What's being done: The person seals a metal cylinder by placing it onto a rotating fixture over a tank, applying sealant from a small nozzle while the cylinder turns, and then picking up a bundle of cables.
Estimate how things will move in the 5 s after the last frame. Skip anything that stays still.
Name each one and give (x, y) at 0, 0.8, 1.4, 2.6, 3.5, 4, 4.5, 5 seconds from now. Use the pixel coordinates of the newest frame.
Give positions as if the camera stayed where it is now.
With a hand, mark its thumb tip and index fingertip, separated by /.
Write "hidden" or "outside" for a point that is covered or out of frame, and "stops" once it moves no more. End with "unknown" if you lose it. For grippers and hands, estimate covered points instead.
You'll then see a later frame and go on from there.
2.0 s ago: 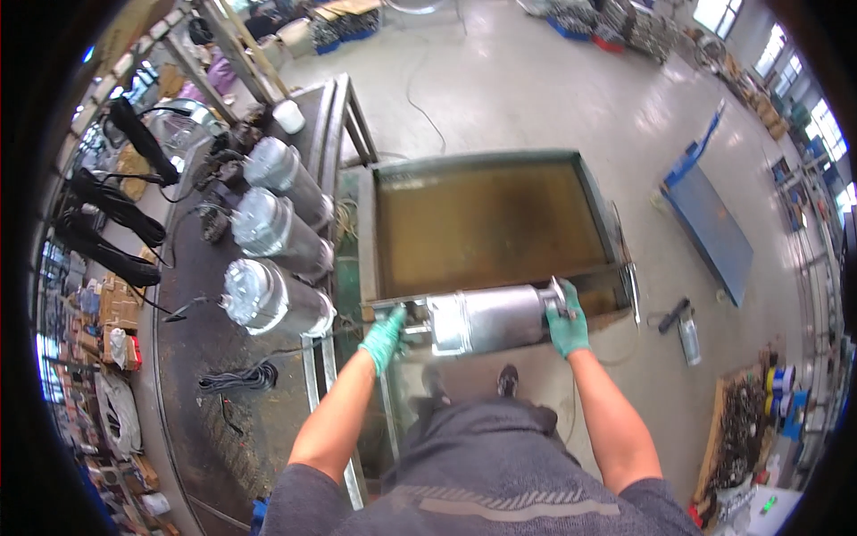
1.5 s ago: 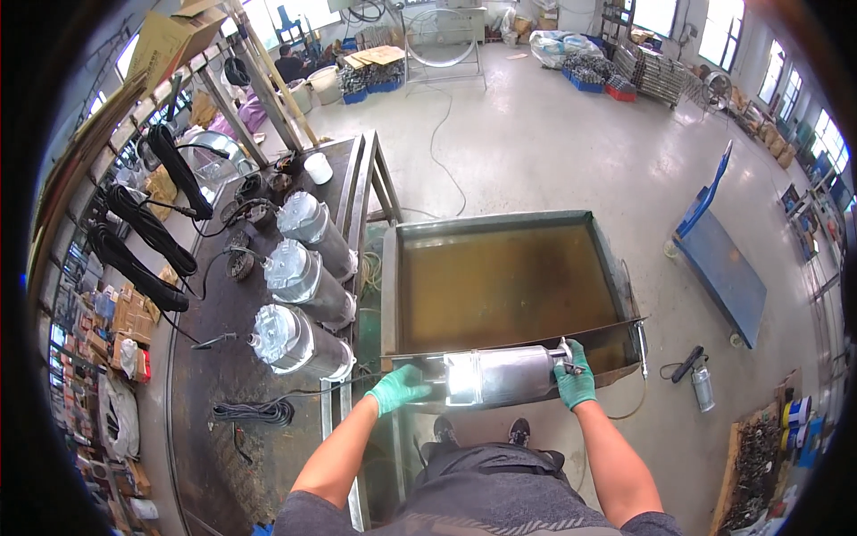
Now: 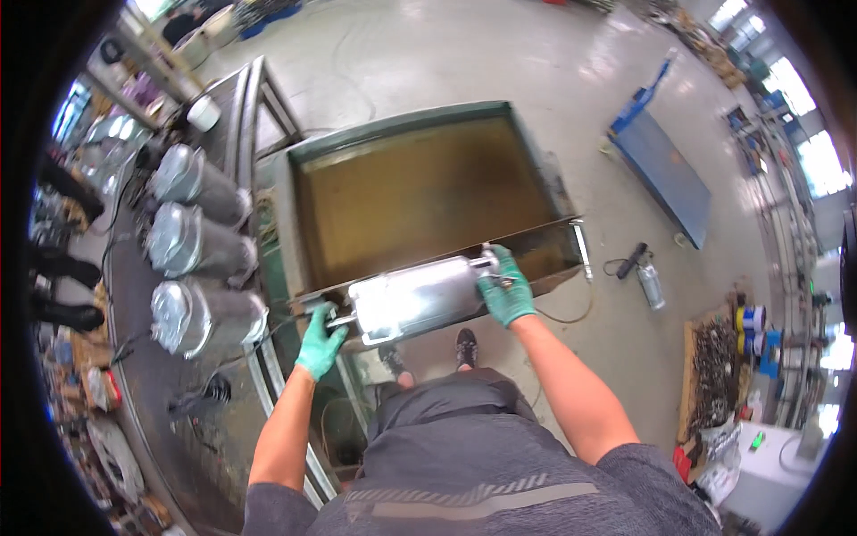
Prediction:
metal nozzle on a yellowish hose: (581, 249) (571, 243) (443, 343) (504, 279) (504, 278) (518, 309) (591, 278) (586, 258)
left hand: (343, 331)/(335, 307) (324, 342)/(299, 322) (372, 308)/(380, 305) (314, 308)/(327, 326) (309, 311)/(322, 325) (406, 306)/(406, 298) (603, 391)/(600, 373) (601, 462)/(590, 440)
right hand: (483, 279)/(490, 248) (566, 256)/(561, 258) (446, 353)/(441, 326) (497, 274)/(484, 260) (494, 273)/(481, 260) (514, 341)/(514, 303) (597, 303)/(601, 301) (581, 267)/(587, 268)

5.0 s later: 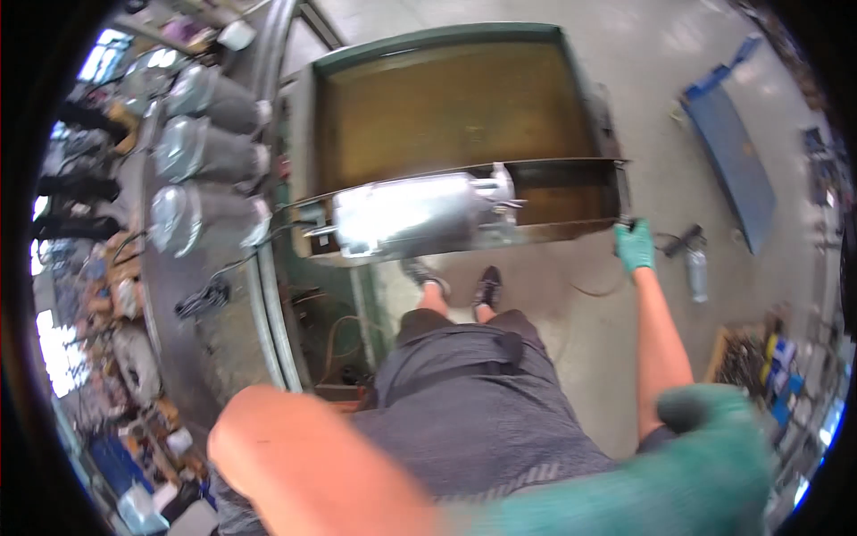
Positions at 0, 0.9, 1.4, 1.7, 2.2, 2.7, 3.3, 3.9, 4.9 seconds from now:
silver metal cylinder (pump motor): (418, 214) (411, 213) (398, 202) (415, 107) (431, 138) (427, 141) (431, 144) stops
metal nozzle on a yellowish hose: (625, 214) (569, 183) (569, 183) (569, 183) (569, 183) hidden hidden hidden hidden
bundled black power cable: (204, 299) (204, 299) (211, 296) (223, 291) (252, 275) (253, 277) (251, 279) stops
left hand: (528, 485)/(523, 450) (300, 248)/(295, 233) (257, 236)/(259, 254) (289, 194)/(288, 207) (338, 163)/(335, 171) (336, 162)/(333, 179) stops
right hand: (617, 223)/(624, 226) (500, 215)/(485, 205) (493, 168)/(481, 171) (548, 81)/(539, 92) (485, 111)/(478, 115) (484, 127)/(480, 113) (500, 131)/(495, 129) (495, 129)/(494, 128) (576, 123)/(588, 135)

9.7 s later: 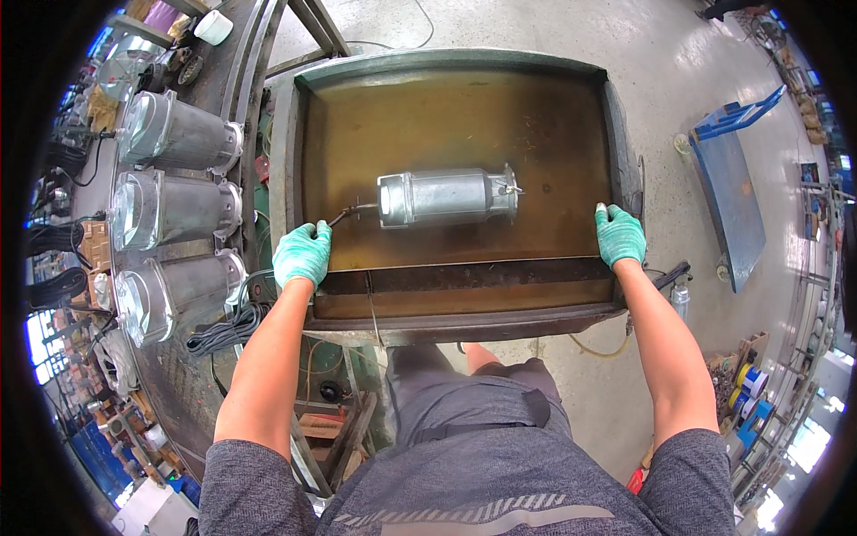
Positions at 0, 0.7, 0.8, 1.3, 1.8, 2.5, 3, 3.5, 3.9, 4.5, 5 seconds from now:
bundled black power cable: (225, 330) (217, 331) (209, 336) (220, 326) (220, 326) (220, 326) (220, 326) (220, 326) (220, 326) (235, 329) (234, 330)
left hand: (323, 222)/(314, 236) (318, 221)/(307, 227) (315, 222)/(307, 218) (500, 194)/(476, 181) (489, 189)/(465, 183) (470, 192)/(445, 187) (485, 197)/(460, 193) (475, 205)/(456, 202) (299, 236)/(294, 233) (333, 221)/(326, 226) (338, 226)/(330, 233)
right hand: (601, 204)/(606, 218) (600, 205)/(604, 219) (599, 204)/(601, 219) (601, 203)/(595, 215) (598, 201)/(593, 213) (597, 202)/(592, 212) (598, 201)/(594, 213) (601, 204)/(603, 219) (605, 204)/(611, 216) (519, 203)/(536, 188) (527, 198)/(529, 196)

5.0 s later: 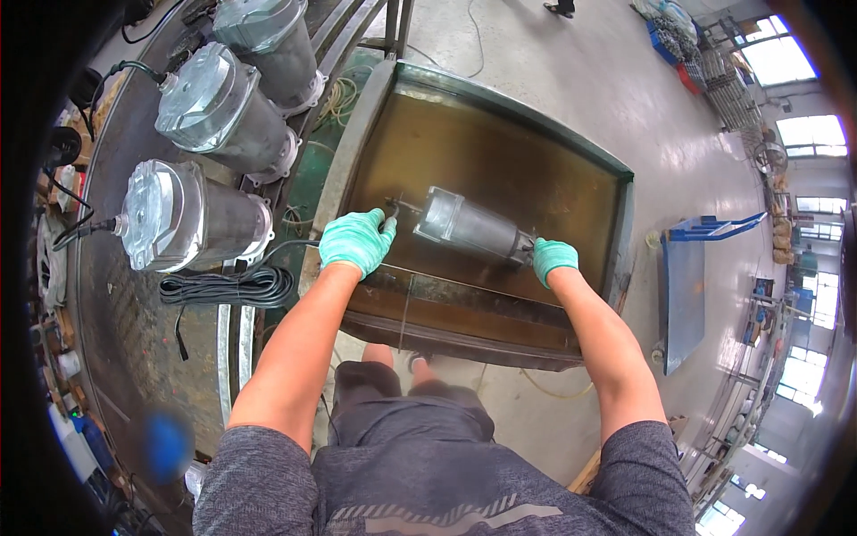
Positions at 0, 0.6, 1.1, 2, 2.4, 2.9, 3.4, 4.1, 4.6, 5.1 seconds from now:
silver metal cylinder (pump motor): (474, 228) (474, 227) (474, 227) (519, 231) (545, 261) (475, 330) (463, 324) (463, 322) (469, 321) (471, 320)
left hand: (392, 221)/(375, 225) (392, 221)/(375, 226) (393, 222)/(373, 225) (381, 201)/(368, 199) (313, 183)/(312, 189) (224, 280)/(236, 296) (267, 376)/(274, 367) (347, 307)/(356, 298) (358, 313)/(369, 290) (379, 295)/(377, 266)
right hand: (542, 253)/(542, 251) (539, 254)/(540, 251) (536, 252)/(540, 251) (567, 216)/(581, 219) (641, 260)/(647, 263) (572, 338)/(569, 335) (539, 337)/(545, 328) (546, 342)/(559, 327) (552, 336)/(559, 328) (557, 338)/(557, 329)

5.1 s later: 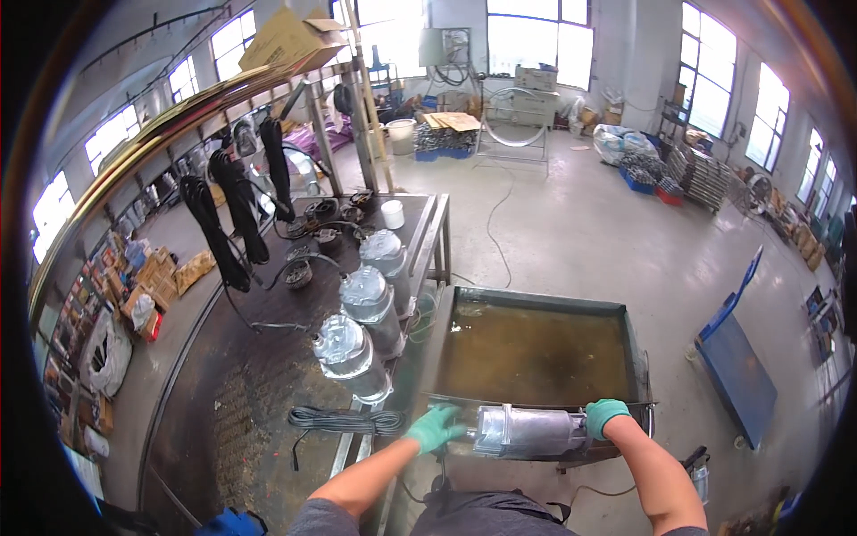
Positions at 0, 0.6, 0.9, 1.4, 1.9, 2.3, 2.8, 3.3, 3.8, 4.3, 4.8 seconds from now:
left hand: (462, 425)/(459, 410) (455, 435)/(453, 418) (453, 420)/(450, 424) (451, 424)/(448, 420) (446, 433)/(445, 428) (451, 417)/(448, 439) (419, 402)/(421, 420) (441, 447)/(427, 442) (438, 448)/(440, 451) stops

